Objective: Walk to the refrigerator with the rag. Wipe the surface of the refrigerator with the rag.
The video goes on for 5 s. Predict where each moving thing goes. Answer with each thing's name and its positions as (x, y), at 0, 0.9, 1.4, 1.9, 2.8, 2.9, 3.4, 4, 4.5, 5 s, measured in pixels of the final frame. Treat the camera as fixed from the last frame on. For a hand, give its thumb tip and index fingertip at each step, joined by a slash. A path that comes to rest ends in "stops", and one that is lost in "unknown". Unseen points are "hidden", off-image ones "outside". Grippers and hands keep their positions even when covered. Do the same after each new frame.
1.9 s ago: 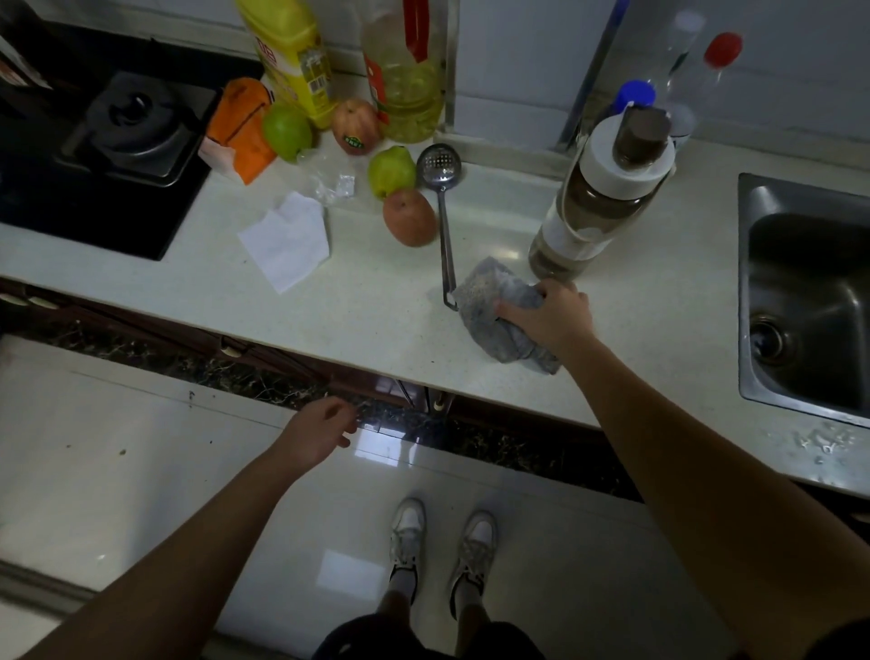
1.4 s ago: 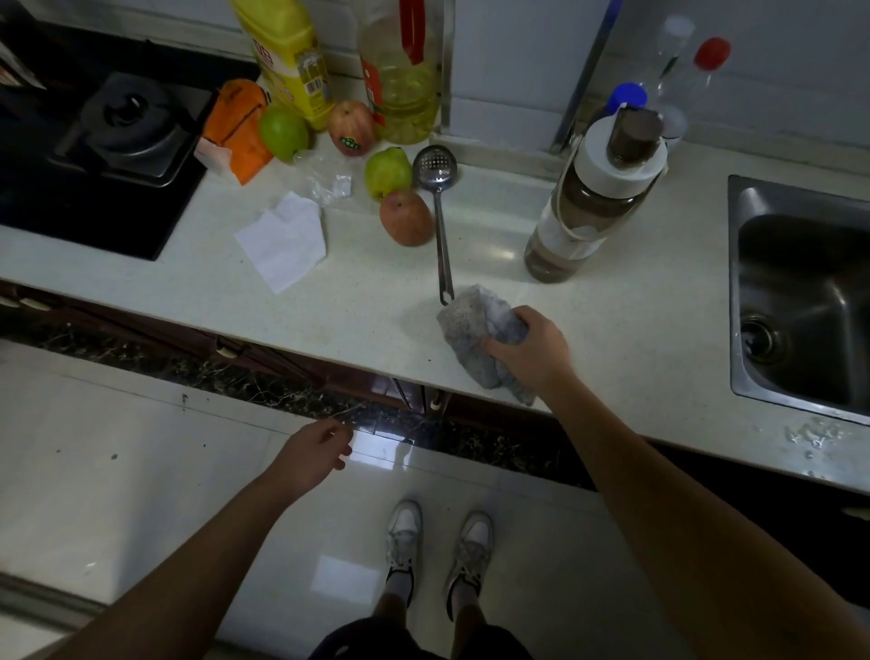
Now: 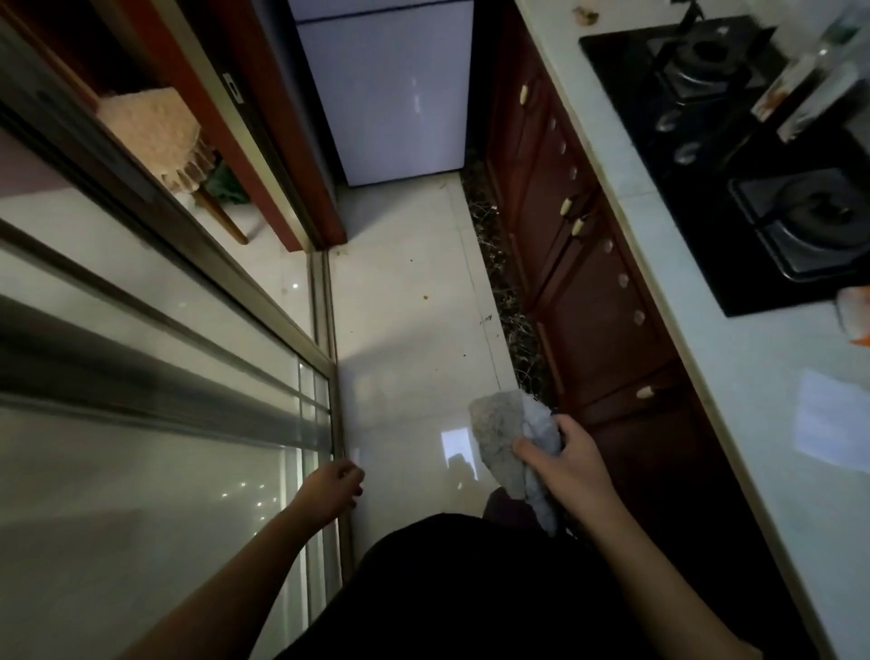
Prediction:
gray rag: (514, 442) (421, 129) (425, 59) outside outside outside outside outside outside outside
left hand: (359, 474)/(360, 491) (324, 285)/(325, 292) (331, 111)/(335, 120) (304, 105)/(309, 115) outside outside outside outside outside outside
right hand: (513, 443)/(529, 436) (420, 126)/(428, 125) (423, 54)/(432, 58) outside outside outside outside outside outside outside

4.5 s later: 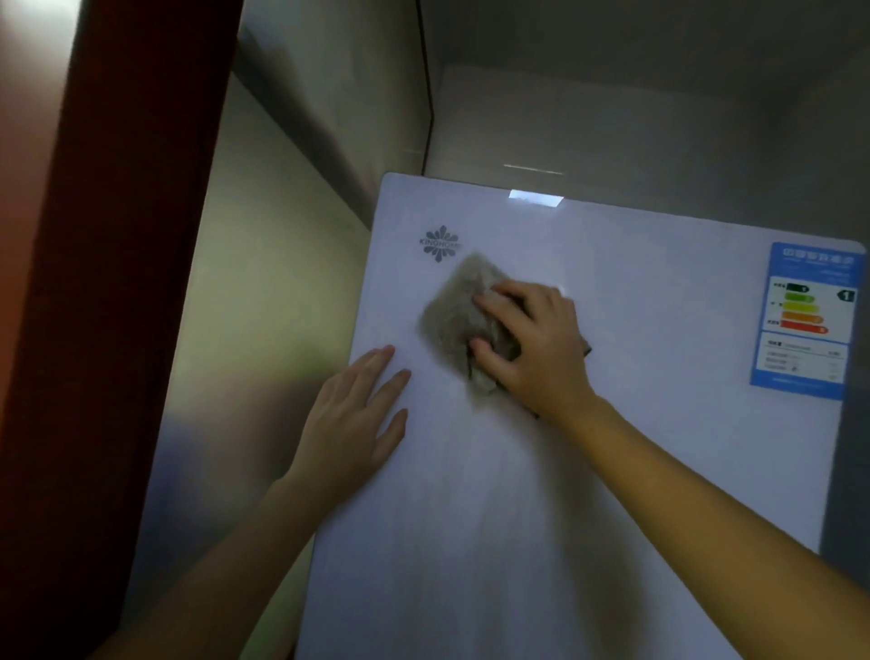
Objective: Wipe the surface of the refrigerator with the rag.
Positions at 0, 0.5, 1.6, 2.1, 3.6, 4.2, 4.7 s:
gray rag: (466, 321) (550, 334) (640, 403) (658, 496) (665, 487) (612, 504) (549, 616)
left hand: (399, 408)/(397, 371) (399, 412)/(397, 372) (464, 432)/(453, 389) (506, 452)/(491, 407) (505, 457)/(490, 405) (497, 454)/(488, 406) (469, 459)/(461, 411)
right hand: (477, 339)/(484, 299) (554, 351)/(571, 317) (649, 423)/(667, 384) (678, 512)/(678, 468) (681, 501)/(682, 455) (629, 512)/(626, 468) (565, 633)/(547, 590)

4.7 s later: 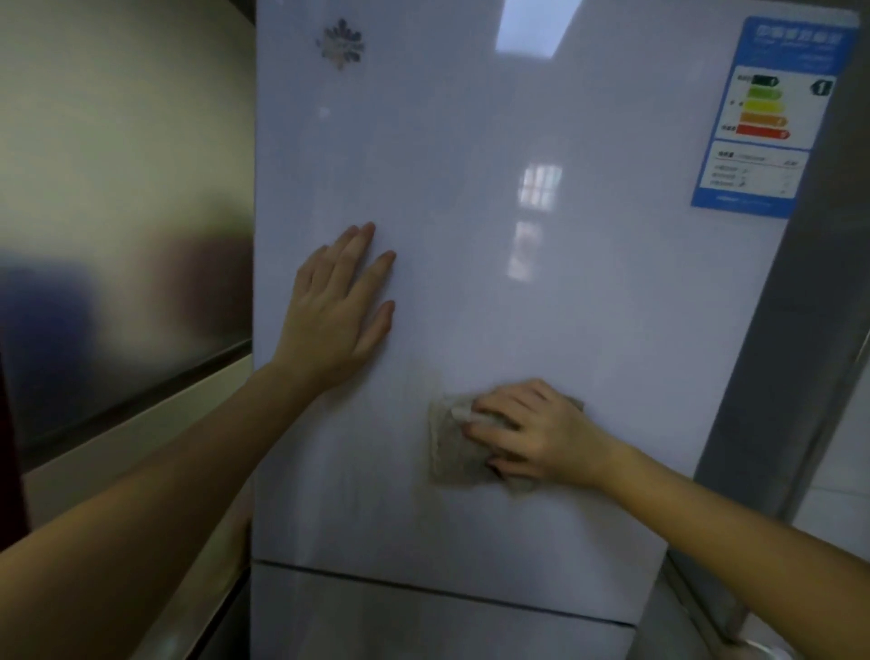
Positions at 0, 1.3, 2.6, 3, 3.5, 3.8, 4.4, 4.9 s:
gray rag: (473, 441) (326, 418) (349, 433) (410, 429) (398, 499) (421, 464) (478, 514) (490, 496)
left hand: (387, 300)/(380, 253) (279, 432)/(270, 386) (302, 456)/(294, 411) (300, 456)/(294, 410) (304, 458)/(296, 413) (309, 460)/(298, 413) (332, 475)/(323, 432) (342, 476)/(326, 428)
right hand: (487, 453)/(473, 420) (346, 428)/(336, 393) (363, 448)/(362, 413) (425, 437)/(429, 403) (415, 511)/(413, 477) (435, 478)/(439, 446) (493, 531)/(484, 495) (503, 508)/(506, 474)

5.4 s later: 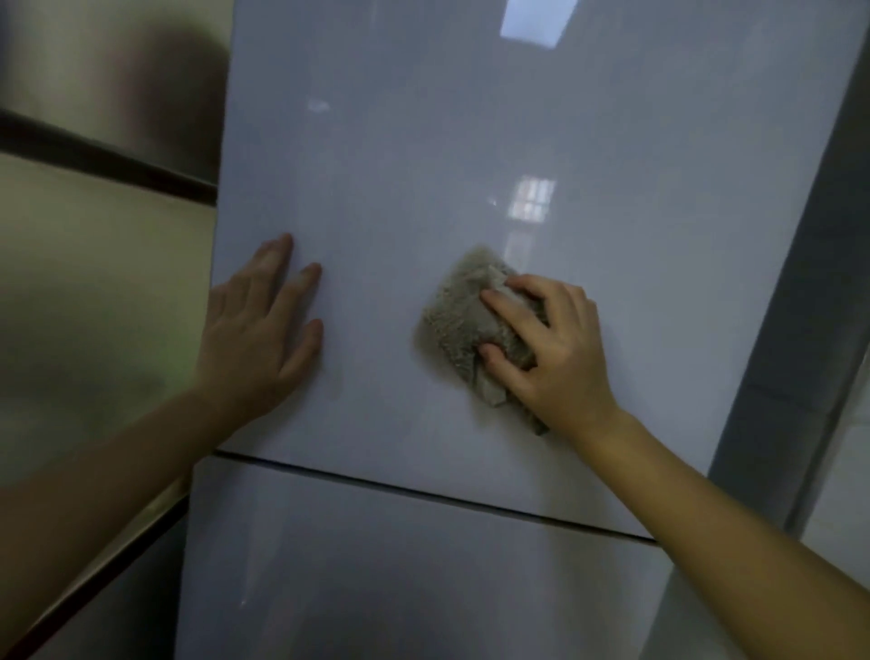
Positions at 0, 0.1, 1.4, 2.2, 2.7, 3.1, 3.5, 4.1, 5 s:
gray rag: (472, 321) (420, 369) (380, 384) (445, 457) (498, 461) (575, 458) (575, 498) (461, 478) (223, 431)
left hand: (314, 318)/(306, 265) (312, 319)/(307, 264) (268, 472)/(271, 420) (281, 475)/(273, 417) (394, 502)/(394, 447) (403, 506)/(400, 448) (399, 508)/(400, 449) (260, 537)/(260, 485) (253, 550)/(250, 495)
right hand: (487, 335)/(496, 292) (441, 381)/(444, 336) (390, 404)/(399, 359) (465, 473)/(466, 431) (512, 480)/(521, 438) (573, 475)/(602, 438) (584, 521)/(604, 478) (468, 498)/(483, 460) (244, 450)/(240, 405)

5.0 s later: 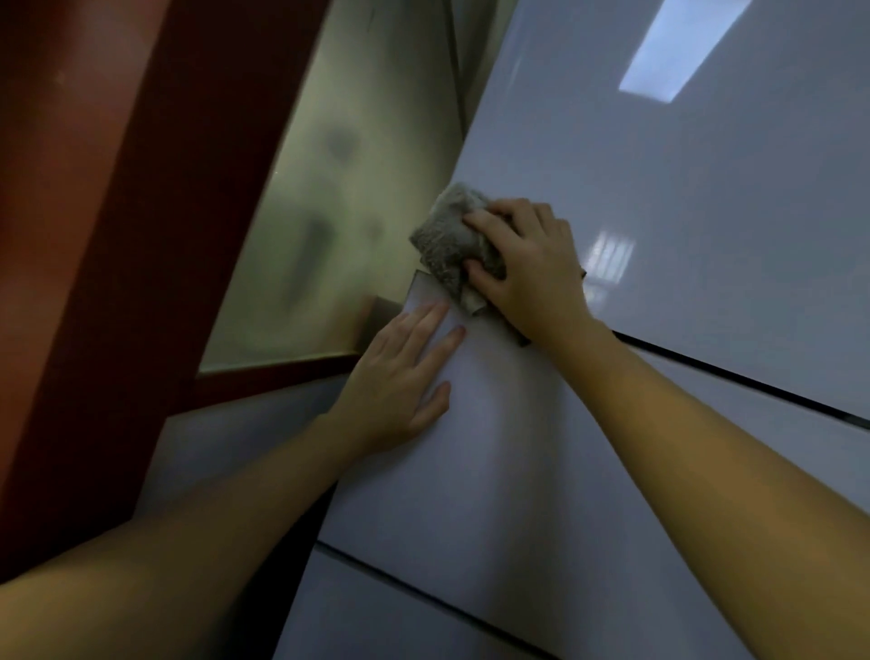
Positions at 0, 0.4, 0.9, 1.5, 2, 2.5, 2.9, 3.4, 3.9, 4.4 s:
gray rag: (455, 244) (582, 273) (585, 327) (741, 405) (823, 379) outside outside outside outside outside
left hand: (447, 380)/(453, 325) (447, 381)/(451, 325) (448, 379)/(452, 325) (515, 389)/(516, 332) (562, 355)/(565, 306) (672, 80)/(661, 54) outside outside outside outside
right hand: (472, 265)/(476, 222) (592, 291)/(610, 252) (605, 350)/(614, 307) (769, 428)/(782, 380) (844, 404)/(855, 354) outside outside outside outside outside

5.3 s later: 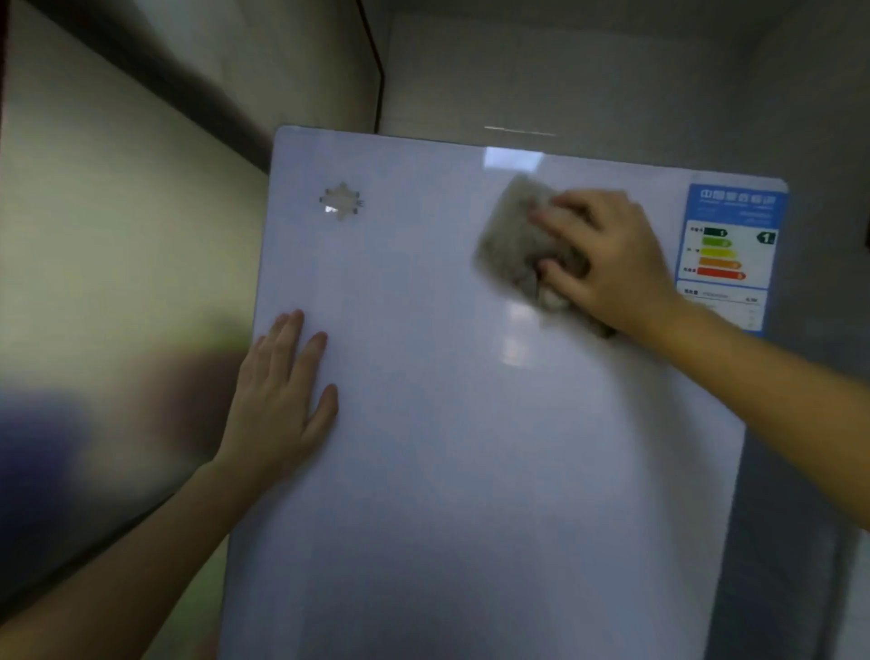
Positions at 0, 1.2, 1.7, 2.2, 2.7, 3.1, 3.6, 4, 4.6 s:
gray rag: (523, 241) (640, 617) (628, 430) (577, 336) (472, 507) (410, 463) (387, 353) (350, 431) (304, 481)
left hand: (329, 386)/(315, 337) (458, 487)/(444, 433) (452, 488)/(439, 434) (367, 482)/(350, 434) (333, 485)/(324, 436) (306, 493)/(301, 444) (288, 513)/(284, 462) (285, 525)/(283, 472) (262, 614)/(260, 555)
right hand: (542, 259)/(542, 208) (666, 619)/(633, 593) (647, 448)/(640, 397) (590, 356)/(592, 310) (492, 507)/(472, 474) (434, 472)/(420, 433) (404, 375)/(402, 330) (379, 435)/(365, 395) (331, 483)/(318, 450)

